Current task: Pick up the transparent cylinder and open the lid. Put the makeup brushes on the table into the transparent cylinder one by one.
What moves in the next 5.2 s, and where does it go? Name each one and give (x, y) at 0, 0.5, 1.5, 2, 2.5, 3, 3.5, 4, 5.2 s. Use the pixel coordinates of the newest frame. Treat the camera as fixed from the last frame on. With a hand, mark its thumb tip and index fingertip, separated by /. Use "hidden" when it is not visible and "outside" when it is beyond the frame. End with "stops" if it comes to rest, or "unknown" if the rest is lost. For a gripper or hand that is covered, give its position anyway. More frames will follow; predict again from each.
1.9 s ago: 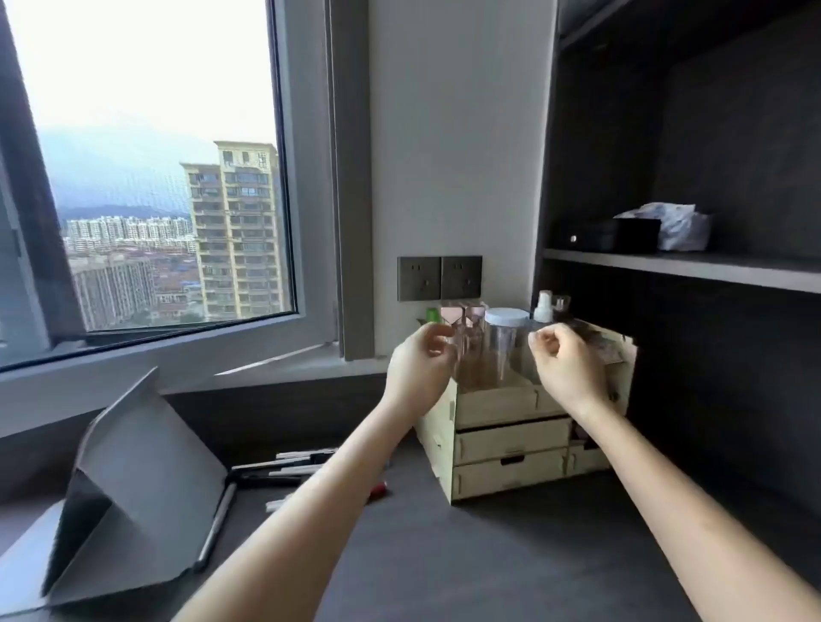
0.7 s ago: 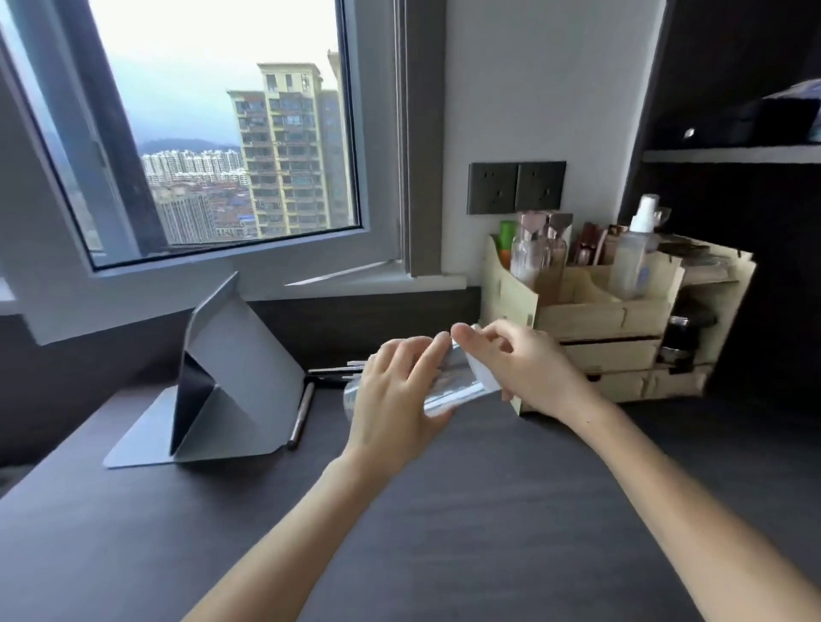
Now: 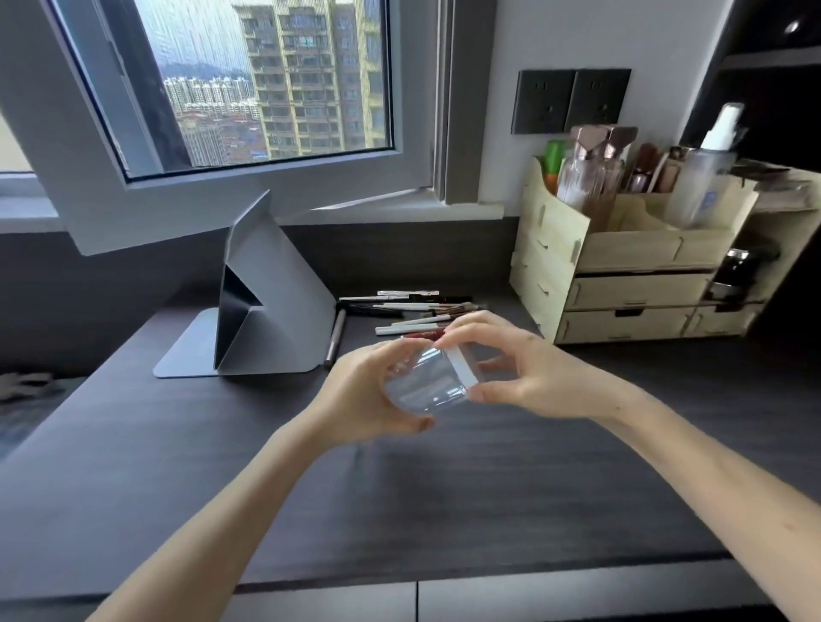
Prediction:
transparent cylinder jar: (421, 382) (347, 341) (343, 326) (365, 341) (316, 325) (302, 323) (354, 340) (337, 327) (355, 346)
white round lid: (462, 367) (512, 369) (452, 334) stops
red makeup tube: (426, 335) (426, 335) (457, 284) (368, 358) (337, 332) (302, 328) (349, 362) (350, 337) hidden
thick black makeup pen: (372, 310) (372, 310) (372, 310) (372, 310) (372, 310) (365, 266) (366, 334) (332, 347) hidden
silver makeup tube: (408, 294) (408, 294) (408, 294) (408, 294) (408, 294) (408, 294) (408, 294) (408, 294) (354, 363)
left hand: (436, 420)/(436, 341) (371, 341)/(347, 303) (364, 351)/(324, 300) (380, 371)/(350, 315) (347, 330)/(303, 301) (336, 326)/(289, 302) (369, 357)/(337, 306) (358, 352)/(316, 301) (378, 363)/(342, 313)
right hand: (458, 394)/(427, 353) (512, 392)/(530, 373) (498, 294)/(494, 286) (424, 335)/(393, 332) (410, 297)/(410, 298) (382, 283)/(384, 283) (391, 333)/(385, 318) (434, 275)/(431, 278) (373, 341)/(388, 335)

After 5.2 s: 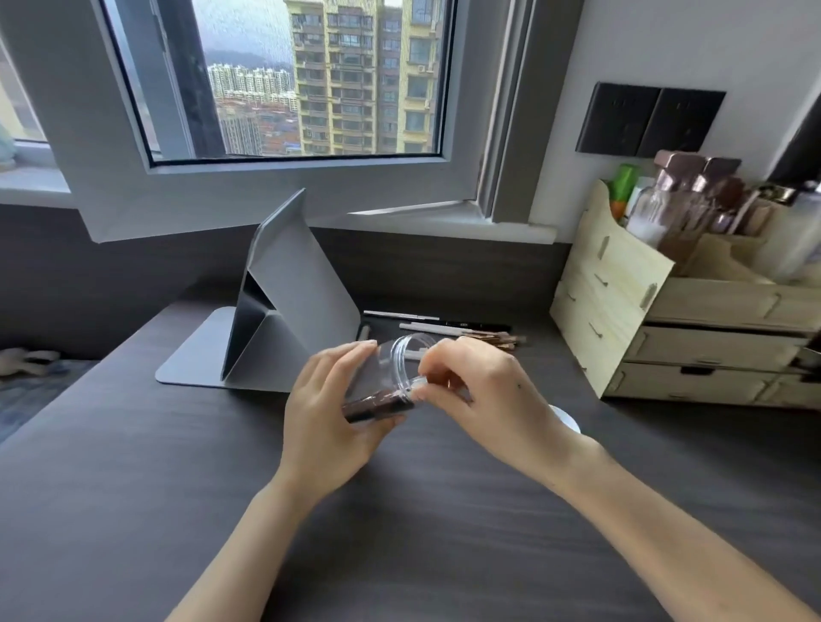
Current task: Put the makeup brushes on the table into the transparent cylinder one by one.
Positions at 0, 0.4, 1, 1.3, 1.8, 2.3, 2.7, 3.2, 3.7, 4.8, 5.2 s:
transparent cylinder jar: (385, 382) (368, 355) (361, 351) (363, 355) (386, 378) (290, 339) (299, 339) (376, 368) (371, 360) (356, 351) (375, 376)
red makeup tube: hidden (389, 360) (383, 351) (385, 359) (341, 351) (291, 342) (295, 348) hidden hidden hidden hidden
thick black makeup pen: hidden hidden hidden hidden hidden (288, 366) (269, 359) hidden hidden hidden hidden
silver makeup tube: (382, 405) (359, 390) (358, 383) (357, 386) (377, 410) (273, 358) (313, 377) (360, 398) (356, 393) (349, 386) hidden
thin black makeup pencil: (477, 326) (477, 326) (447, 285) (410, 315) (387, 387) (257, 296) (258, 302) (364, 382) hidden hidden hidden
pale pink makeup pencil: (364, 333) (364, 333) (364, 333) (364, 333) (364, 333) (357, 353) (409, 316) (441, 332) (372, 366) (372, 348) hidden
slim silver makeup pencil: (402, 315) (402, 315) (402, 315) (402, 315) (402, 315) (402, 315) (402, 315) (402, 315) (402, 315) (439, 274) (378, 386)
left hand: (409, 406)/(373, 342) (394, 391)/(351, 326) (387, 388)/(343, 327) (383, 389)/(342, 325) (410, 416)/(379, 342) (330, 348)/(277, 318) (346, 356)/(284, 317) (393, 396)/(357, 334) (387, 392)/(346, 327) (379, 386)/(333, 326) (400, 408)/(366, 342)
right hand: (409, 384)/(426, 376) (495, 312)/(489, 309) (498, 300)/(495, 301) (513, 339)/(501, 338) (446, 376)/(424, 358) (369, 376)/(364, 381) (413, 317)/(413, 310) (463, 318)/(476, 302) (457, 294)/(441, 307) (508, 249)/(499, 263) (389, 349)/(406, 360)

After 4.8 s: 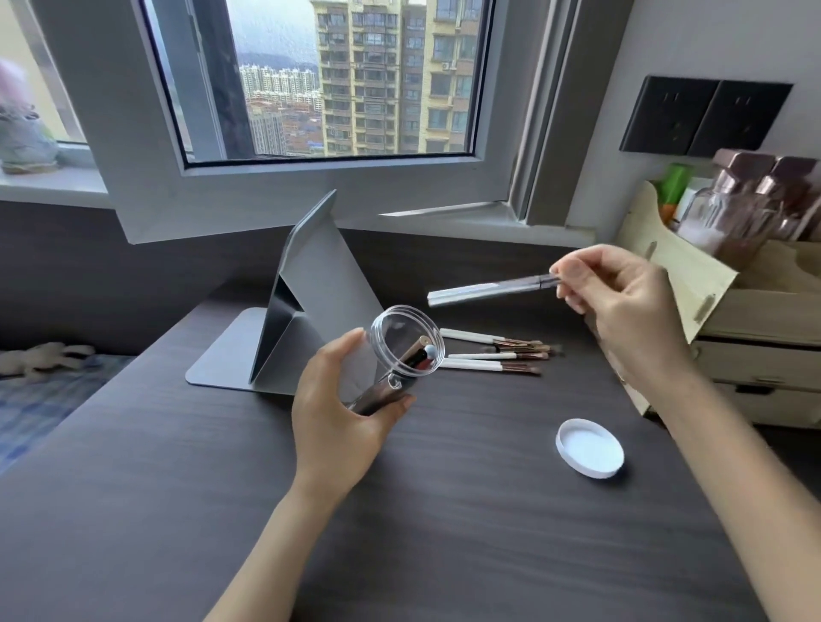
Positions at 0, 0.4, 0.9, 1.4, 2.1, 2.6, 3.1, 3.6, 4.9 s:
transparent cylinder jar: (389, 360) (407, 387) (393, 366) (394, 365) (421, 394) (401, 372) (398, 366) (410, 376) (400, 365)
slim silver makeup pencil: (494, 289) (417, 403) hidden hidden hidden hidden hidden hidden hidden
small brush with clear cap: (498, 355) (498, 355) (498, 355) (523, 327) (438, 417) hidden hidden hidden hidden
white makeup brush: (494, 340) (494, 340) (494, 340) (494, 340) (494, 340) (494, 340) (509, 312) (509, 327) (406, 358)
left hand: (411, 397)/(365, 333) (433, 421)/(399, 351) (419, 406)/(378, 339) (419, 406)/(376, 340) (438, 434)/(411, 357) (423, 414)/(384, 343) (419, 406)/(377, 339) (427, 413)/(388, 344) (418, 405)/(377, 341)
right hand: (554, 256)/(546, 271) (426, 362)/(442, 373) (554, 344)/(539, 329) (561, 344)/(554, 340) (449, 377)/(458, 386) (544, 336)/(536, 330) (557, 318)/(554, 323) (579, 302)/(576, 313) (524, 331)/(521, 329)

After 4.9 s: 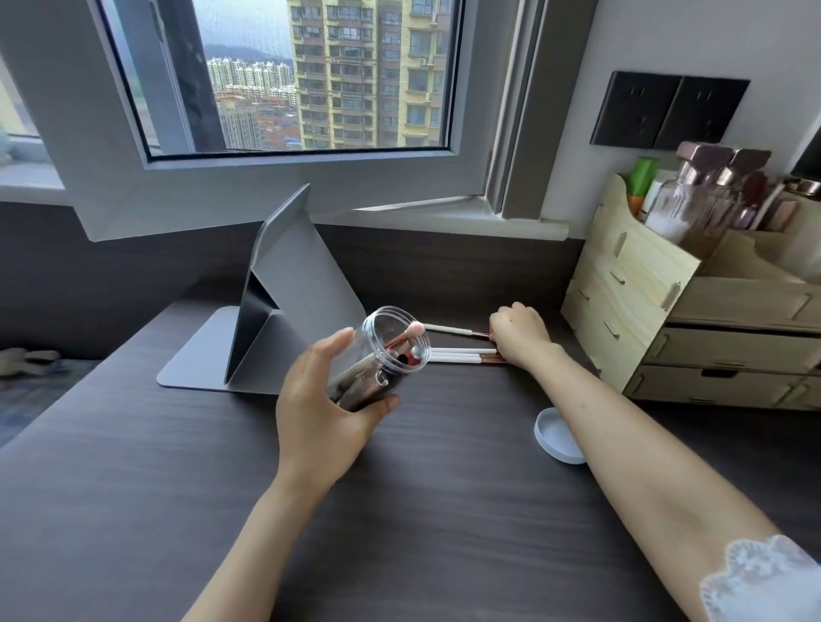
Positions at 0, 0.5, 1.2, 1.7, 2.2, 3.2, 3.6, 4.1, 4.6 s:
transparent cylinder jar: (377, 359) (390, 366) (375, 358) (383, 363) (403, 386) (385, 364) (402, 384) (393, 369) (387, 366)
white makeup brush: (458, 331) (479, 323) (379, 357) hidden hidden hidden hidden hidden hidden
white makeup brush: (464, 357) (464, 357) (464, 357) (478, 333) (414, 381) hidden hidden hidden hidden
white makeup brush: (464, 360) (464, 360) (464, 360) (464, 360) (476, 343) (496, 313) (402, 372) hidden hidden
white makeup brush: (468, 350) (468, 350) (468, 350) (468, 350) (468, 350) (468, 350) (468, 350) (468, 350) (495, 296)
left hand: (396, 399)/(353, 336) (408, 408)/(368, 339) (395, 399)/(350, 335) (402, 403)/(360, 336) (419, 426)/(390, 350) (401, 406)/(363, 337) (423, 429)/(392, 346) (415, 415)/(373, 340) (407, 411)/(367, 340)
right hand: (501, 323)/(498, 322) (550, 295)/(553, 293) (504, 358)/(499, 349) (542, 341)/(535, 352) (452, 359)/(456, 367) (558, 314)/(546, 321) (440, 346)/(464, 346) (516, 344)/(520, 336) (560, 314)/(548, 317)

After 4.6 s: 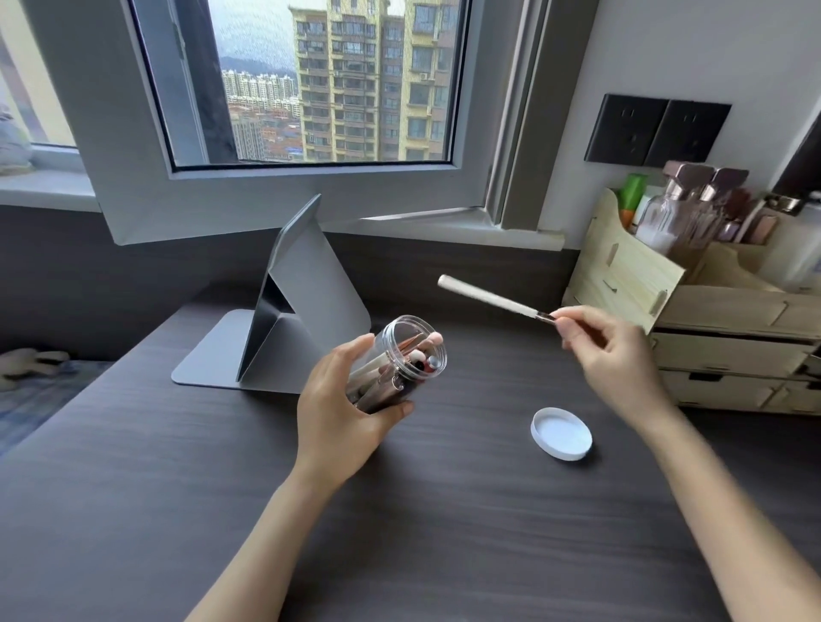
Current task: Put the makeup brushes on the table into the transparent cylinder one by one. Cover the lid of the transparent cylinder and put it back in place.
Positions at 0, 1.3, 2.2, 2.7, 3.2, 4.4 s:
transparent cylinder jar: (394, 364) (410, 389) (436, 477) (441, 469) (448, 449) (814, 227)
white round lid: (561, 433) (551, 398) (512, 402) (520, 403) (508, 374) outside
red makeup tube: hidden hidden (459, 505) (461, 498) (466, 481) hidden
left hand: (412, 406)/(375, 340) (444, 415)/(400, 351) (476, 493)/(475, 430) (493, 491)/(477, 415) (496, 469)/(476, 395) (746, 271)/(793, 209)
right hand: (556, 317)/(544, 320) (535, 421)/(555, 359) (519, 437)/(474, 366) (523, 375)/(471, 339) (490, 378)/(481, 338) outside

